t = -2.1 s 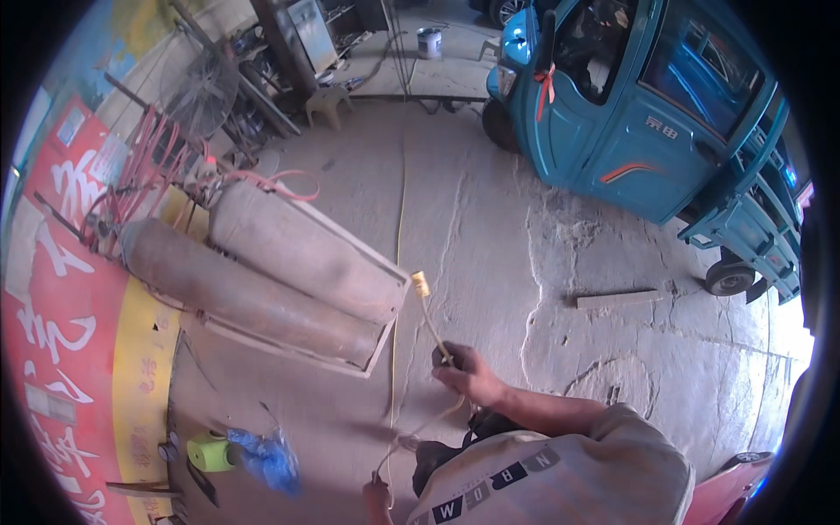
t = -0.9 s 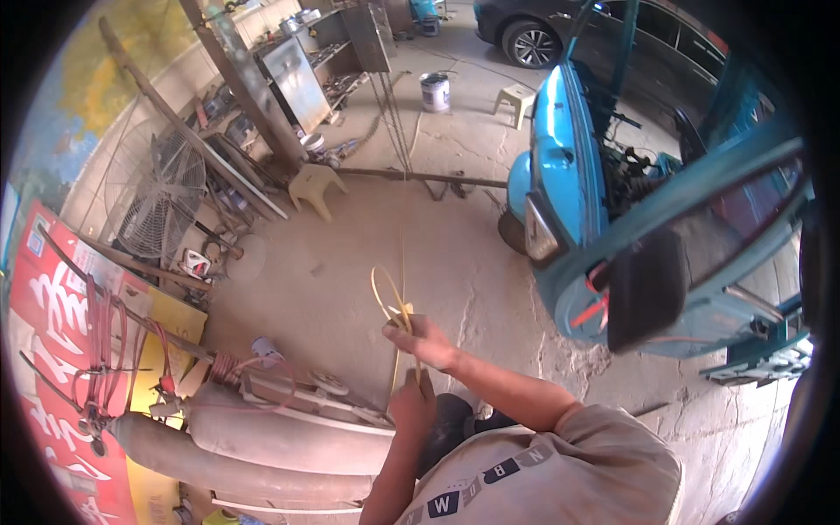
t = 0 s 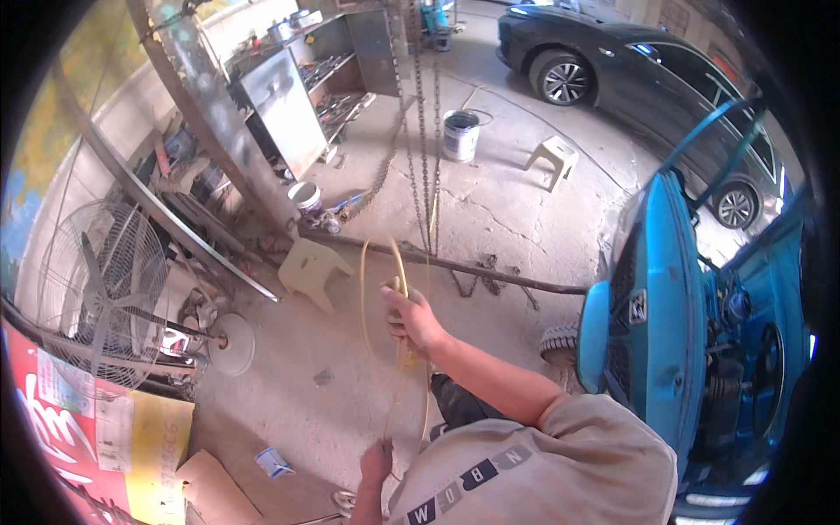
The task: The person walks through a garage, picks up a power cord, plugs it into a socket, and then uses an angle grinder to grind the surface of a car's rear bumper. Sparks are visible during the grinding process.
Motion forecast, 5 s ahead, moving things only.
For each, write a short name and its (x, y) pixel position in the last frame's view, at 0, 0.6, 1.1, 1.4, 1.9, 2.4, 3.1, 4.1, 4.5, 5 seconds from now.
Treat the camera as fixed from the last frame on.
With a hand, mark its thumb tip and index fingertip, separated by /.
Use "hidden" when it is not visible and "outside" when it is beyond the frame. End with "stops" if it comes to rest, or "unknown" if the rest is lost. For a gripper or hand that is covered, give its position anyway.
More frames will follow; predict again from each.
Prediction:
yellow extension cord with socket block: (398, 308) (353, 200) (365, 119) (371, 75) (388, 63) (446, 48) (508, 50) (498, 41) (494, 55) (488, 53)
left hand: (391, 437)/(388, 442) (353, 423)/(352, 426) (296, 264)/(297, 270) (325, 111)/(328, 116) (379, 83)/(375, 87) (370, 99)/(366, 101) (482, 23)/(483, 27) (484, 44)/(485, 47) (486, 55)/(488, 58) (487, 54)/(488, 56)
right hand: (385, 288)/(387, 297) (359, 134)/(350, 143) (370, 86)/(363, 94) (372, 72)/(365, 82) (395, 43)/(392, 47) (452, 22)/(449, 25) (501, 30)/(498, 33) stops

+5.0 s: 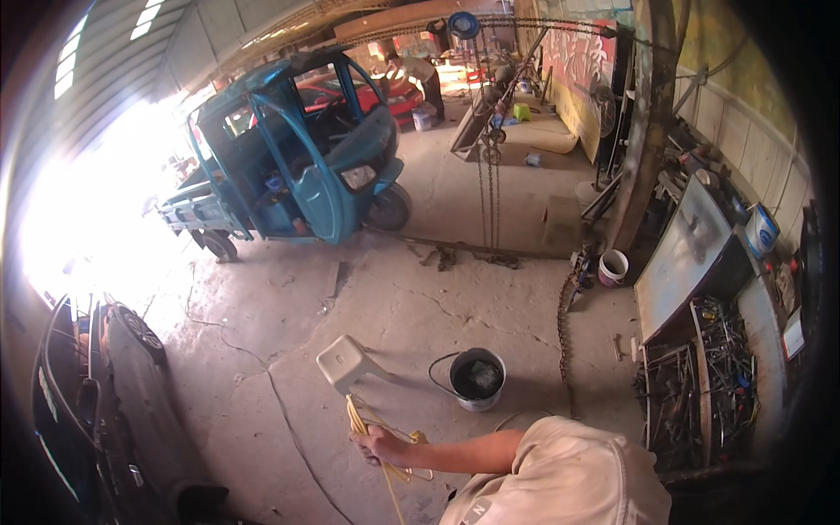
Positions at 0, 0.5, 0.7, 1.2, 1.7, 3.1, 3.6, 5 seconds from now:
yellow extension cord with socket block: (415, 438) (372, 409) (373, 410) (354, 450) outside hidden hidden hidden
left hand: (406, 520)/(405, 523) outside outside (549, 524)/(554, 520) outside outside unknown
right hand: (350, 434)/(362, 444) (345, 403)/(350, 412) (341, 392)/(346, 403) (325, 434)/(334, 441) outside unknown

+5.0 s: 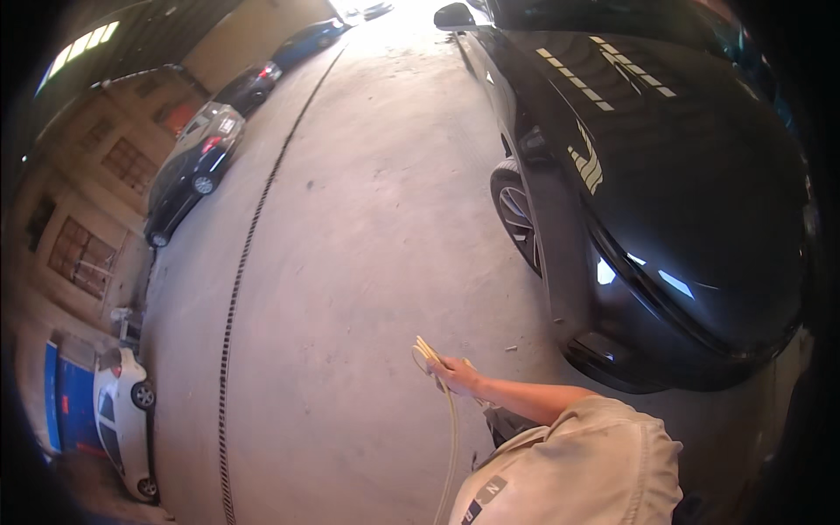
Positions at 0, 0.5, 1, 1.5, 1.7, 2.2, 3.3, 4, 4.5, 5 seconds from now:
yellow extension cord with socket block: (436, 370) (393, 242) (363, 194) (359, 125) (369, 117) (344, 71) (370, 46) (381, 39) (388, 29) (404, 8)
left hand: (392, 450)/(389, 447) (324, 309)/(324, 307) (326, 212)/(331, 207) (310, 186)/(311, 184) (297, 205)/(296, 206) (326, 129)/(327, 131) (350, 63)/(352, 65) (332, 83)/(334, 88) (355, 79)/(357, 83) (386, 53)/(384, 56)
right hand: (427, 359)/(427, 374) (379, 229)/(381, 245) (352, 167)/(346, 178) (345, 109)/(340, 116) (348, 92)/(344, 99) (350, 61)/(350, 65) (381, 26)/(380, 29) (407, 6)/(405, 7) outside outside

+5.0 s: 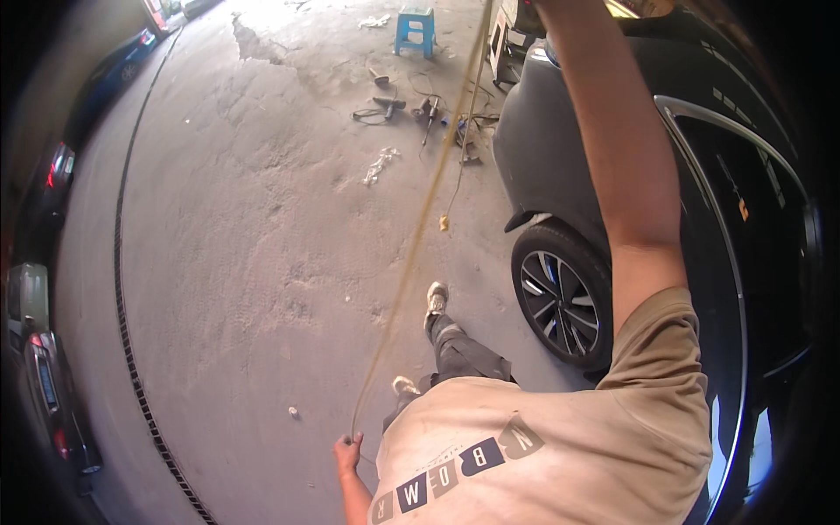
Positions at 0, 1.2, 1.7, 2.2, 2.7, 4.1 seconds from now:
yellow extension cord with socket block: (445, 223) (446, 111) (452, 141) stops
left hand: (361, 434)/(355, 443) (339, 231)/(338, 240) (334, 127)/(336, 131) (349, 108)/(349, 114) (387, 21)/(389, 24) (488, 20)/(486, 22)
right hand: outside (482, 160)/(490, 164) (475, 151)/(480, 158) (482, 99)/(484, 104) (477, 75)/(479, 82) (428, 44)/(424, 45)

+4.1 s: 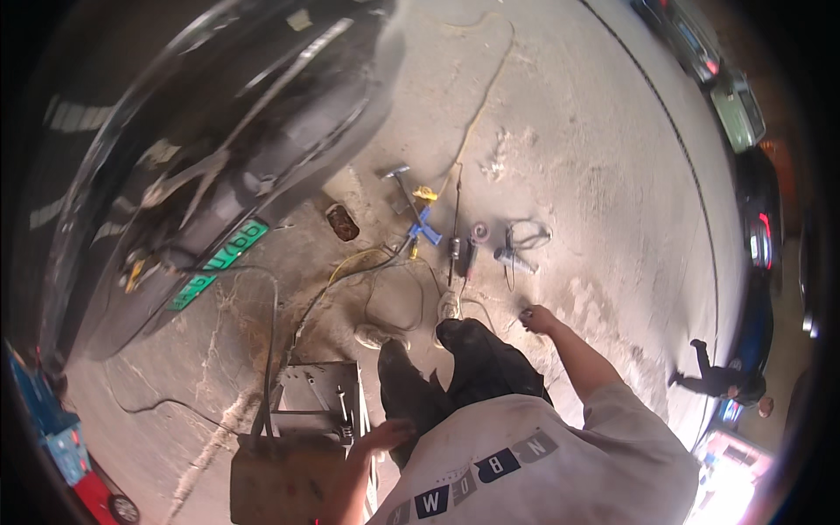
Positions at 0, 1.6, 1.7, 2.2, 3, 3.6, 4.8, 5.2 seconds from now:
blue spot-welding gun: (424, 228) (379, 253) (359, 248) (293, 245) (245, 305) stops
black power cord with plug: (391, 295) (391, 295) (391, 295) (365, 292) (380, 273) (373, 275) stops
left hand: (413, 432)/(414, 431) (373, 262)/(367, 264) (356, 261)/(352, 265) (299, 259)/(299, 266) (278, 282)/(269, 286) (329, 275)/(324, 272) (340, 275)/(338, 270) (347, 276)/(347, 270)
right hand: (518, 314)/(521, 317) (474, 265)/(481, 263) (451, 263)/(456, 258) (377, 301)/(374, 296) (409, 282)/(410, 276) (404, 284)/(407, 282) stops

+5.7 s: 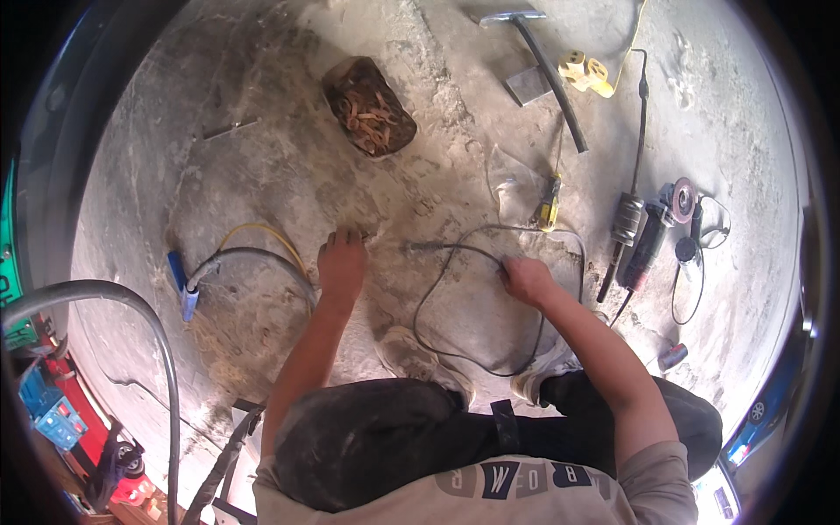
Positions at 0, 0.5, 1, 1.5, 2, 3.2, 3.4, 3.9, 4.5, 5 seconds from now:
yellow extension cord with socket block: (585, 72) (585, 72) (585, 72) (585, 72) (585, 72) (585, 72) (578, 66) (678, 94) (689, 150) (641, 188)
black power cord with plug: (440, 245) (439, 249) (442, 251) (441, 248) (439, 243) (535, 171) (550, 174) (734, 190) (751, 270) (669, 266)
small copper pull rings: (352, 235) (281, 191) (213, 110) (203, 126) (341, 109) hidden hidden hidden hidden hidden
left hand: (358, 247)/(354, 232) (273, 178)/(272, 183) (221, 100)/(216, 103) (212, 115)/(208, 121) (332, 102)/(330, 108) (433, 164)/(422, 173) (445, 173)/(428, 164) (522, 161)/(506, 92) (515, 194)/(508, 120) (484, 232)/(486, 172)
right hand: (500, 275)/(510, 273) (503, 279)/(511, 278) (506, 286)/(509, 282) (506, 286)/(507, 281) (500, 280)/(503, 281) (566, 80)/(581, 55) (571, 75)/(574, 57) (622, 113)/(621, 48) (612, 161)/(637, 91) (582, 195)/(594, 141)

